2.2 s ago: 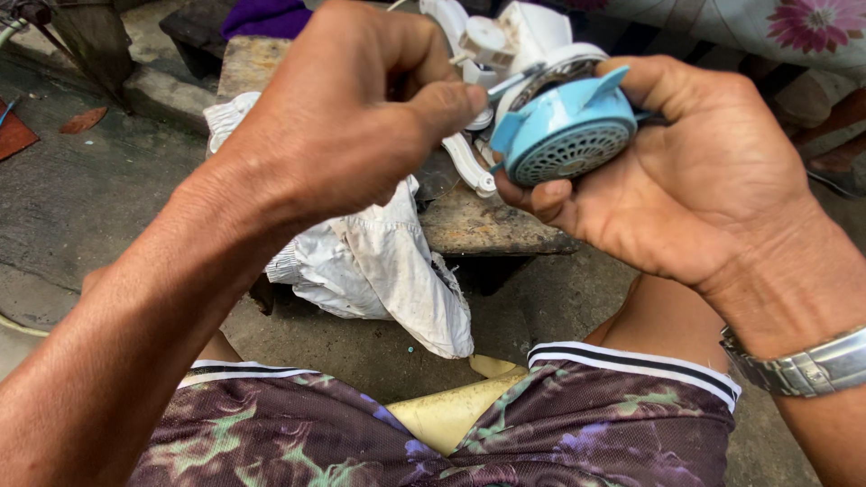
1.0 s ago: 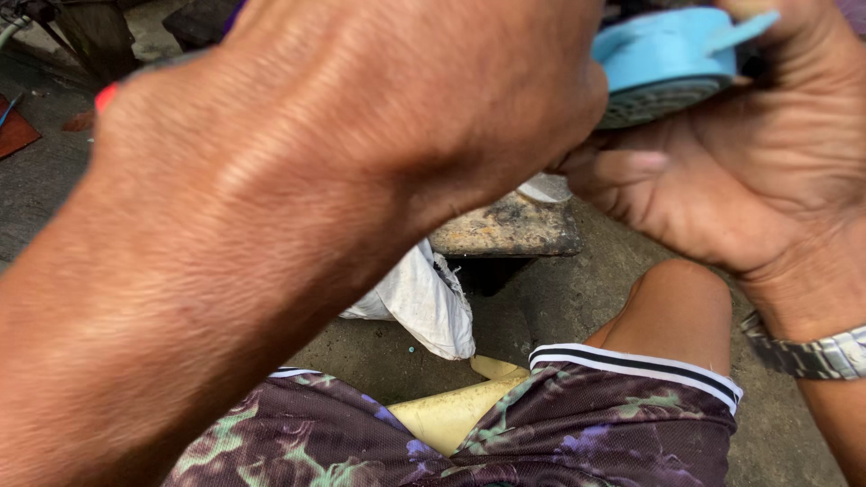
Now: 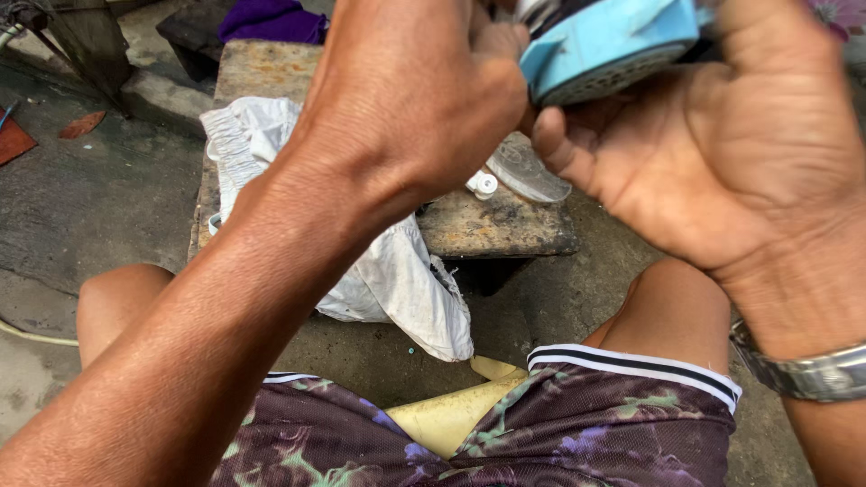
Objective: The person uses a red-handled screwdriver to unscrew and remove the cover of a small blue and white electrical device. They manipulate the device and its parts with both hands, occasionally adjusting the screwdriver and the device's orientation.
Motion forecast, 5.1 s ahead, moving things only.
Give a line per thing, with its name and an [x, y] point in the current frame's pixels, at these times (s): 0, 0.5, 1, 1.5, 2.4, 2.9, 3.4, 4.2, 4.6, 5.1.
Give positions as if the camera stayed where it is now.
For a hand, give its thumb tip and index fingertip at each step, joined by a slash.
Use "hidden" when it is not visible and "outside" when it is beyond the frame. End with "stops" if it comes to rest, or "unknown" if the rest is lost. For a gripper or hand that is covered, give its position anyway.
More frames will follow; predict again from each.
blue and white fan motor unit: [609, 41] [610, 50] [597, 70] [597, 60] [613, 73] [587, 115] [606, 118] [597, 195] [608, 189] [627, 188]
red-handled screwdriver: [191, 161] [227, 183] [305, 193] [360, 199] [457, 142] [514, 108] [514, 152] [514, 216] [230, 286] [390, 228]
left hand: [494, 30]/[508, 44] [481, 61]/[497, 39] [523, 40]/[512, 54] [524, 52]/[518, 84] [482, 57]/[466, 49] [434, 91]/[422, 106] unknown
right hand: outside outside [623, 16]/outside outside outside [648, 53]/[595, 49] [687, 62]/[585, 75] [656, 156]/[578, 174] [670, 167]/[583, 169] [677, 175]/[598, 170]

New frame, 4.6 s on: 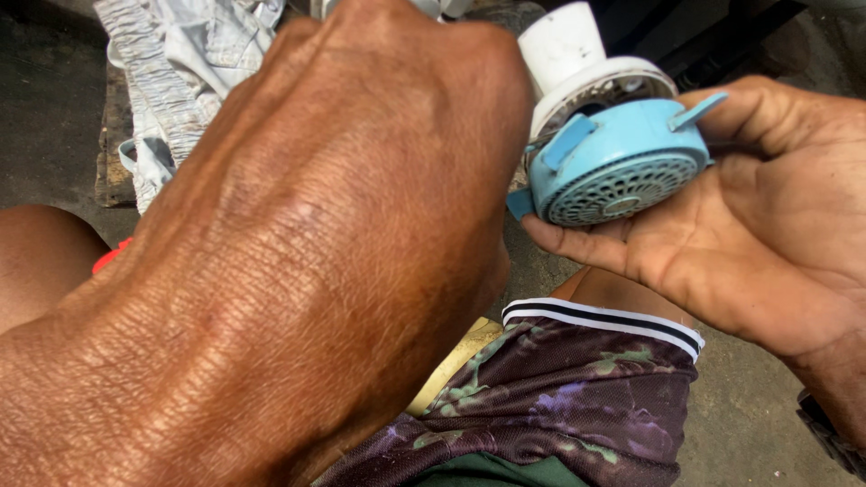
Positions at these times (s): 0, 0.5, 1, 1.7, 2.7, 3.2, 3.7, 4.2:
blue and white fan motor unit: [609, 133] [631, 132] [603, 114] [534, 110] [544, 125] [554, 103] [601, 88] [578, 112]
red-handled screwdriver: [114, 254] [343, 175] [519, 115] [448, 116] [461, 128] [113, 212] [264, 175] [486, 100]
left hand: [425, 201]/[439, 176] [442, 210]/[447, 168] [388, 195]/[404, 162] [368, 141]/[398, 132] [372, 149]/[374, 156] [416, 122]/[399, 133] [399, 115]/[389, 141] [407, 106]/[377, 132]
right hand: [695, 105]/[577, 109] [698, 116]/[596, 110] [682, 95]/[563, 84] [607, 80]/[511, 62] [606, 79]/[538, 83] [642, 60]/[515, 61] [665, 39]/[555, 35] [644, 48]/[526, 38]

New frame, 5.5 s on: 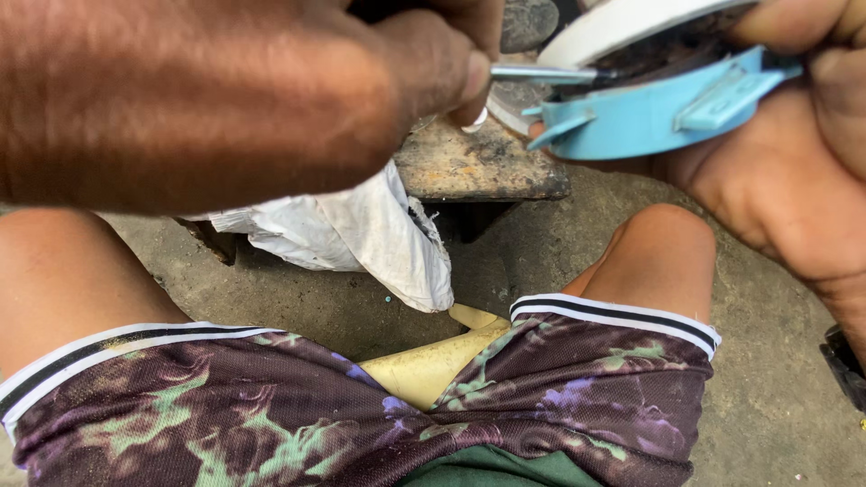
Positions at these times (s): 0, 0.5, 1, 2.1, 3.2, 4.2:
blue and white fan motor unit: [649, 89] [630, 85] [612, 97] [627, 63] [611, 68] [609, 84]
red-handled screwdriver: [521, 72] [545, 46] [163, 149] [512, 39] [453, 21] [466, 25]
left hand: [493, 94]/[479, 104] [440, 74]/[424, 93] outside/[380, 33] [512, 64]/[520, 56] [500, 13]/[469, 70] [521, 35]/[509, 59]
right hand: outside [712, 39]/[589, 4] [692, 62]/[573, 60] [610, 148]/[738, 15] [677, 167]/[749, 46] [668, 11]/[613, 22]

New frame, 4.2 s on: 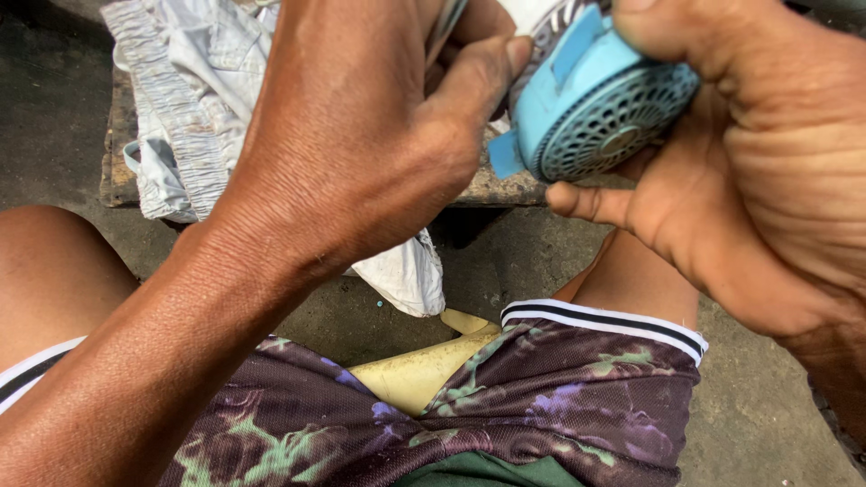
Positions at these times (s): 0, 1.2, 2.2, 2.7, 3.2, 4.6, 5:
blue and white fan motor unit: [589, 88] [571, 95] [619, 66] [628, 41] outside [656, 22] [626, 28]
red-handled screwdriver: [444, 30] [446, 45] hidden hidden [372, 234] [413, 131] [412, 153]
left hand: [499, 40]/[489, 64] [499, 65]/[486, 88] [517, 34]/[534, 9] outside/[529, 37] outside [363, 144]/[350, 182] [373, 132]/[358, 174]
right hand: [643, 14]/[592, 25] [592, 44]/[588, 53] outside/[562, 39] outside/[550, 28] outside/[565, 24] outside/[602, 15] [662, 0]/[595, 69]

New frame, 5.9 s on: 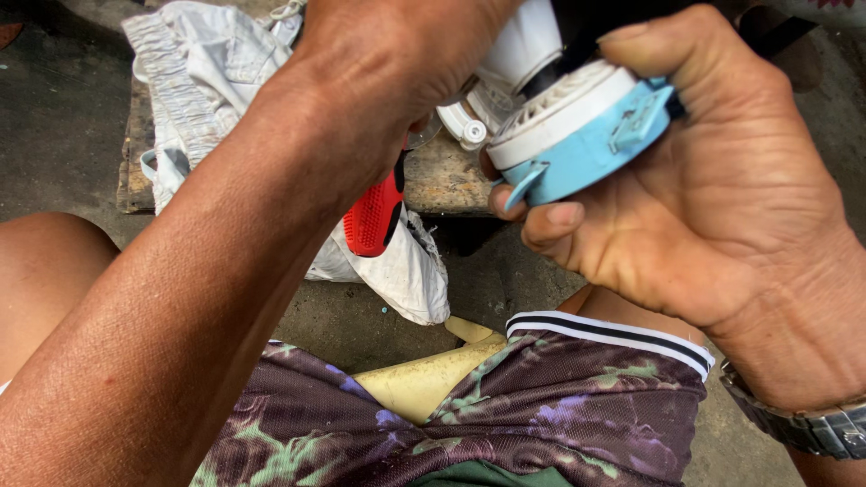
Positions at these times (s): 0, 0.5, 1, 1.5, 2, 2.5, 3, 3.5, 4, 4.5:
blue and white fan motor unit: [566, 115] [560, 101] [471, 179] [494, 147] [506, 120] [506, 117] [517, 135] [525, 131] stops
red-handled screwdriver: [376, 206] [347, 234] [299, 288] [302, 263] [310, 245] [311, 205] [344, 199] [350, 190] [361, 224] [370, 219]
left hand: [532, 12]/[480, 54] [518, 3]/[460, 63] [421, 117]/[384, 178] [414, 79]/[398, 146] [400, 88]/[410, 96] [408, 47]/[426, 41] [439, 45]/[461, 27] [459, 25]/[479, 15] [484, 78]/[482, 87] [472, 74]/[468, 118]
right hand: [617, 30]/[522, 51] [504, 163]/[552, 58] [453, 236]/[477, 126] [479, 193]/[493, 93] [472, 202]/[532, 52] [453, 203]/[527, 55] [550, 35]/[499, 49] [542, 67]/[468, 64] [544, 66]/[474, 87] [555, 60]/[485, 77]

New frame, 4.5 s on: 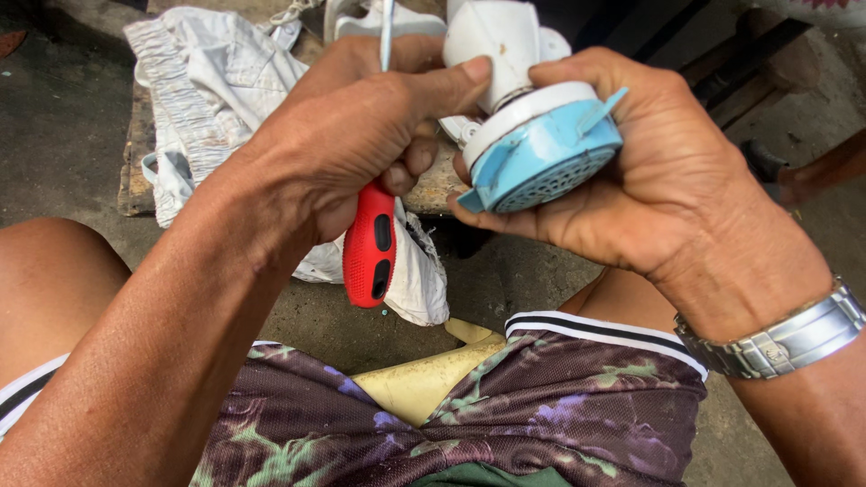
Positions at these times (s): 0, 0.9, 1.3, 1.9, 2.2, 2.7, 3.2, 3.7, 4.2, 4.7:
blue and white fan motor unit: [528, 124] [551, 140] [544, 150] [554, 139] [564, 127] [587, 113] [593, 98] [588, 108] [582, 112] [577, 124]
red-handled screwdriver: [372, 216] [390, 289] [395, 225] [386, 200] [397, 186] [420, 165] [417, 135] [427, 141] [413, 149] [411, 146]
left hand: [471, 74]/[468, 117] [425, 242]/[399, 243] [392, 248]/[367, 267] [384, 223]/[366, 192] [395, 203]/[379, 181] [385, 157]/[384, 206] [424, 144]/[397, 123] [438, 175]/[416, 119] [429, 173]/[397, 134] [422, 173]/[398, 127]
right hand: [552, 59]/[484, 77] [570, 88]/[513, 106] [560, 109]/[514, 125] [577, 94]/[524, 102] [592, 82]/[525, 81] [605, 73]/[543, 54] [630, 50]/[563, 42] [616, 58]/[555, 57] [607, 64]/[554, 58] [600, 73]/[552, 72]

